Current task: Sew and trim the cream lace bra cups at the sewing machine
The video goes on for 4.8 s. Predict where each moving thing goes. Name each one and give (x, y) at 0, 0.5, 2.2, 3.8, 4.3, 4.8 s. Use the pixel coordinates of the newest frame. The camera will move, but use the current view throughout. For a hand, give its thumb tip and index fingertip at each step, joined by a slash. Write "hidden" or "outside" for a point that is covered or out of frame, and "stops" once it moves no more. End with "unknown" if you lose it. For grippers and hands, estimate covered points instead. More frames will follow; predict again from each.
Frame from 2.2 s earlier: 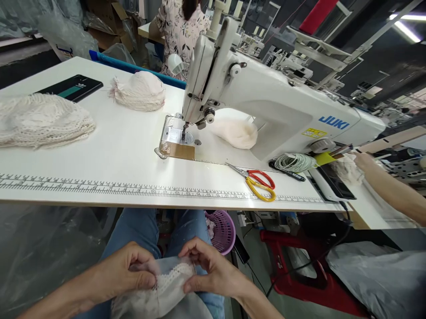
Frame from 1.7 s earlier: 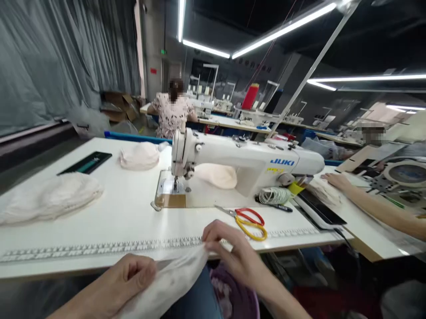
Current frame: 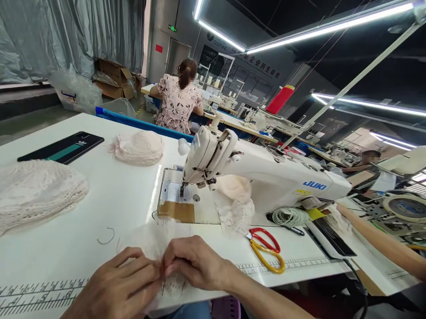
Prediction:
cream lace bra cup piece: (160, 253) (165, 254) (163, 258) (169, 256) stops
left hand: (151, 284)/(169, 290) (154, 284)/(164, 295) (150, 285)/(164, 289) (156, 287)/(170, 280) (156, 291)/(170, 283) outside/(165, 283)
right hand: (163, 267)/(167, 276) (202, 309)/(202, 312) outside/(170, 291) outside outside/(169, 287) (170, 318)/(174, 289)

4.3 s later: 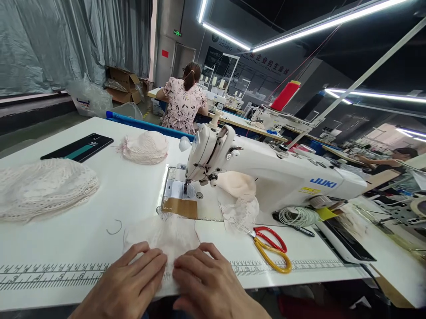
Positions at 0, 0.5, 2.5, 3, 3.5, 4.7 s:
cream lace bra cup piece: (168, 245) (170, 245) (184, 206) (182, 189) (182, 189) (182, 185)
left hand: (158, 276)/(172, 273) (158, 309)/(167, 272) (177, 228)/(182, 223) (180, 201)/(184, 198) (186, 199)/(187, 194) (180, 202)/(179, 208)
right hand: (164, 308)/(171, 277) (171, 305)/(175, 278) (180, 221)/(189, 196) (196, 191)/(194, 187) (198, 187)/(198, 187) (198, 200)/(198, 196)

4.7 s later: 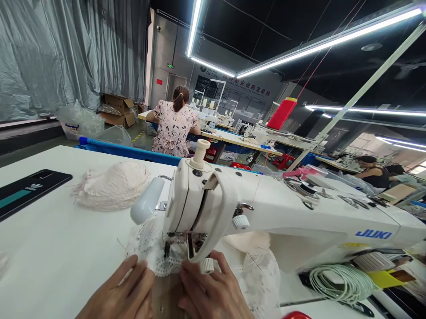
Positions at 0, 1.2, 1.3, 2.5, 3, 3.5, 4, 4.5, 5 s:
cream lace bra cup piece: (156, 248) (100, 313) outside hidden hidden hidden outside outside hidden
cream lace bra cup piece: (261, 279) (261, 279) (261, 279) (261, 279) (261, 279) (261, 279) (246, 267) outside hidden
left hand: (149, 288)/(152, 290) (107, 260)/(111, 254) (97, 268)/(97, 267) unknown
right hand: (178, 290)/(180, 273) outside/(154, 317) outside/(146, 303) unknown

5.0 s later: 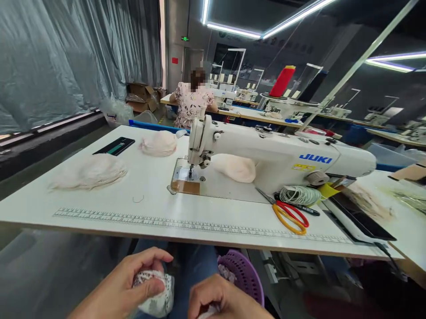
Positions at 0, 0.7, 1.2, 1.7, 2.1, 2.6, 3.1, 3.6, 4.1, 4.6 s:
cream lace bra cup piece: (156, 294) (154, 298) (162, 288) (172, 292) (174, 304) (169, 313) (163, 312) outside outside outside
left hand: (168, 276)/(171, 261) (158, 274)/(158, 287) (157, 265)/(161, 270) (178, 275)/(181, 286) (174, 276)/(182, 285) unknown
right hand: outside (154, 285)/(157, 293) unknown

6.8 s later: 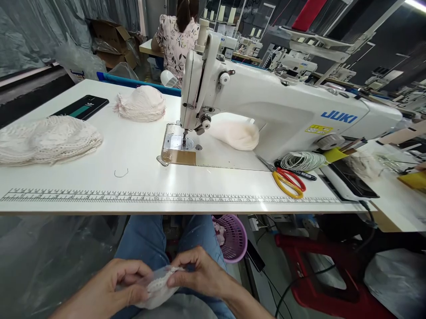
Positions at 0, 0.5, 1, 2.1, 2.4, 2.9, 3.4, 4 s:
cream lace bra cup piece: (160, 287) (159, 290) (163, 295) (162, 293) (160, 295) (159, 296) (159, 300) (161, 303)
left hand: (155, 291)/(153, 297) (158, 287)/(154, 305) (150, 304)/(156, 311) (142, 304)/(151, 311) (144, 303)/(147, 317) (148, 303)/(132, 307) (159, 302)/(146, 314) (165, 302)/(147, 308)
right hand: (164, 288)/(166, 285) (166, 289)/(165, 285) (175, 290)/(175, 287) (171, 286)/(175, 281) (172, 286)/(176, 281) (163, 300)/(167, 287) (162, 309)/(163, 294) (162, 311)/(165, 297)

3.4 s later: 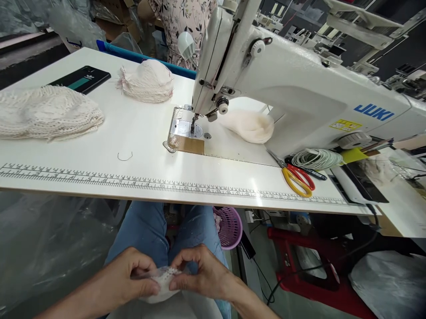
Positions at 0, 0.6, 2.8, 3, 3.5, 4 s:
cream lace bra cup piece: (162, 284) (164, 287) (193, 278) (186, 296) (181, 296) (181, 296)
red and yellow handled scissors: (294, 176) (294, 176) (285, 186) (267, 242) (216, 287) (216, 288)
left hand: (162, 285)/(148, 295) (168, 287)/(150, 291) (191, 290)/(177, 279) (194, 290)/(183, 291) (184, 291)/(174, 286) (189, 284)/(175, 290)
right hand: (165, 295)/(166, 278) (166, 296)/(167, 282) (291, 193)/(290, 182) (269, 245)/(269, 231) (223, 314)/(216, 284) (225, 309)/(216, 285)

